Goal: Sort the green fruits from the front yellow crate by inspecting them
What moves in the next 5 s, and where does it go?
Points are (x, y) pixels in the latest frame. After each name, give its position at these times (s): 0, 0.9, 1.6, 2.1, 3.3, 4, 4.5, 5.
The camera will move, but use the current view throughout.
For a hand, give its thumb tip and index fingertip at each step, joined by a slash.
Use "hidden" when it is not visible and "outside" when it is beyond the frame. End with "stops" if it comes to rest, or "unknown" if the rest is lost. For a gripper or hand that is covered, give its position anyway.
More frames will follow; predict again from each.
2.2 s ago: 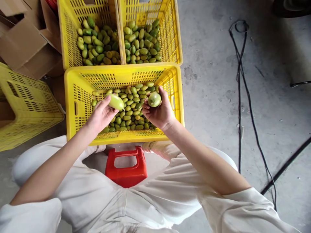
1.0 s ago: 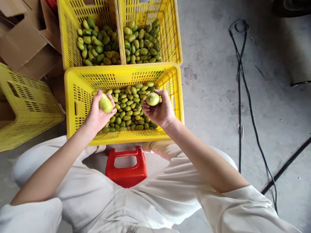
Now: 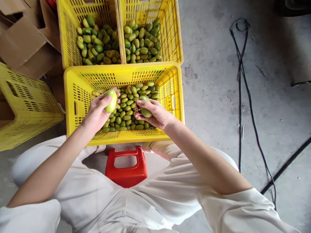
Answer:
pale yellow-green fruit: (110, 101) (107, 100) (114, 110) (121, 123) hidden hidden hidden hidden
green oval fruit: (145, 107) (156, 97) (148, 101) (129, 109) (153, 28) hidden hidden hidden
left hand: (114, 96)/(114, 89) (108, 90)/(112, 93) (123, 106)/(120, 105) (121, 128)/(123, 126) (140, 6)/(143, 22) (124, 134)/(118, 131) (124, 133)/(119, 134) (127, 106)/(124, 97)
right hand: (134, 101)/(138, 104) (155, 79)/(148, 91) (149, 92)/(146, 97) (130, 104)/(129, 103) (142, 125)/(143, 127) (143, 123)/(144, 127) (142, 125)/(145, 124) (153, 119)/(155, 114)

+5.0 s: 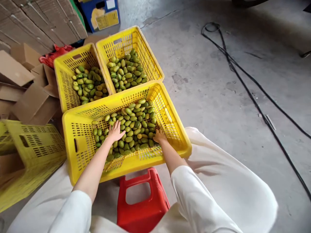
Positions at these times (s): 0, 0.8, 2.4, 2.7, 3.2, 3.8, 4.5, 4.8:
pale yellow-green fruit: hidden hidden (116, 148) (111, 151) (106, 155) (107, 157) (106, 152) (100, 160)
green oval fruit: hidden hidden (143, 130) (141, 131) (135, 144) (131, 148) (134, 146) (139, 147)
left hand: (124, 131)/(120, 122) (126, 124)/(127, 118) (117, 147)/(115, 144) (114, 154)/(112, 145) (109, 153)/(112, 148) (114, 156)/(110, 152) (102, 145)/(108, 146) (107, 159)/(105, 152)
right hand: (154, 136)/(156, 129) (155, 136)/(155, 131) (140, 133)/(143, 129) (137, 134)/(141, 129) (129, 141)/(131, 139) (130, 147)/(131, 140) (132, 136)/(129, 139) (131, 149)/(134, 140)

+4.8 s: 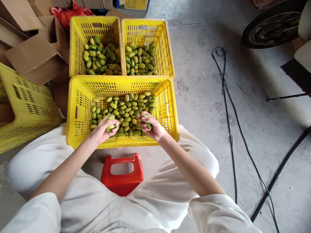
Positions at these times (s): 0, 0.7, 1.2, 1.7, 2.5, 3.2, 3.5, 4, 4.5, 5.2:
pale yellow-green fruit: (110, 123) (119, 122) (115, 125) (119, 124) (119, 123) (120, 126) (122, 125) (122, 126) (119, 124) (123, 122)
green oval fruit: (147, 122) (143, 117) (141, 122) (136, 122) (137, 124) (139, 124) (138, 126) (138, 121) (132, 122) (135, 117)
left hand: (119, 123)/(114, 119) (125, 131)/(122, 113) (121, 130)/(120, 120) (124, 131)/(122, 115) (123, 131)/(123, 115) (125, 134)/(121, 120) (126, 132)/(127, 117) (126, 133)/(127, 119) (127, 132)/(124, 117) (125, 129)/(126, 112)
right hand: (141, 120)/(143, 116) (137, 127)/(137, 109) (132, 131)/(136, 118) (130, 134)/(133, 116) (129, 135)/(131, 118) (129, 135)/(134, 120) (128, 139)/(133, 116) (130, 130)/(130, 113) (133, 132)/(129, 111) (138, 121)/(132, 109)

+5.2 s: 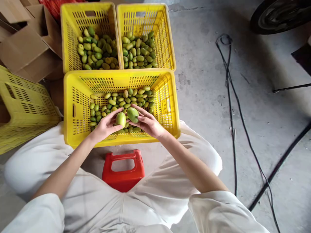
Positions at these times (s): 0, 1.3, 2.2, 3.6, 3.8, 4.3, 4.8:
pale yellow-green fruit: (121, 120) (116, 118) (116, 117) (114, 118) (117, 118) stops
left hand: (124, 127)/(124, 109) (114, 118)/(122, 109) (114, 116)/(120, 109) (116, 119)/(111, 112) (119, 117)/(115, 114) (117, 118)/(117, 113) (119, 120)/(120, 114)
right hand: (136, 118)/(130, 106) (139, 115)/(135, 109) (138, 115)/(133, 111) (135, 118)/(137, 113) (135, 117)/(137, 113) (138, 113)/(133, 108) (135, 116)/(134, 109)

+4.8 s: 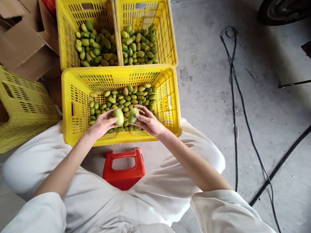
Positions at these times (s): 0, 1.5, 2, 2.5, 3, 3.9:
left hand: (118, 118)/(119, 113) (119, 118)/(113, 113) (114, 114)/(120, 109) (122, 123)/(121, 116) (119, 115)/(119, 110) (120, 120)/(119, 112)

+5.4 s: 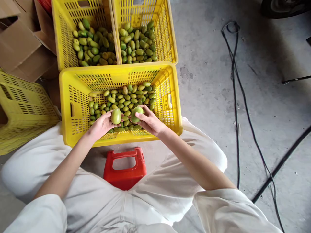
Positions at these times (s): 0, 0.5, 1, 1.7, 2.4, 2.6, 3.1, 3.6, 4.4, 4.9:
pale yellow-green fruit: (116, 116) (116, 117) (114, 120) (116, 119) (113, 117) (113, 116) (113, 118) (109, 121) (110, 117) (110, 120)
left hand: (113, 112)/(119, 112) (118, 119)/(116, 112) (119, 117)/(117, 116) (118, 119)/(116, 115) (113, 115)/(116, 112) (111, 114)/(115, 110) (116, 118)/(115, 115) (117, 123)/(111, 116) (112, 114)/(110, 110) (114, 118)/(110, 113)
right hand: (135, 114)/(139, 110) (139, 106)/(138, 107) (136, 111)/(137, 109) (136, 111)/(134, 109) (135, 111)/(132, 114) (136, 107)/(133, 112) (132, 116)/(132, 112) (133, 114)/(139, 113) (140, 109)/(139, 106) (139, 111)/(141, 109)

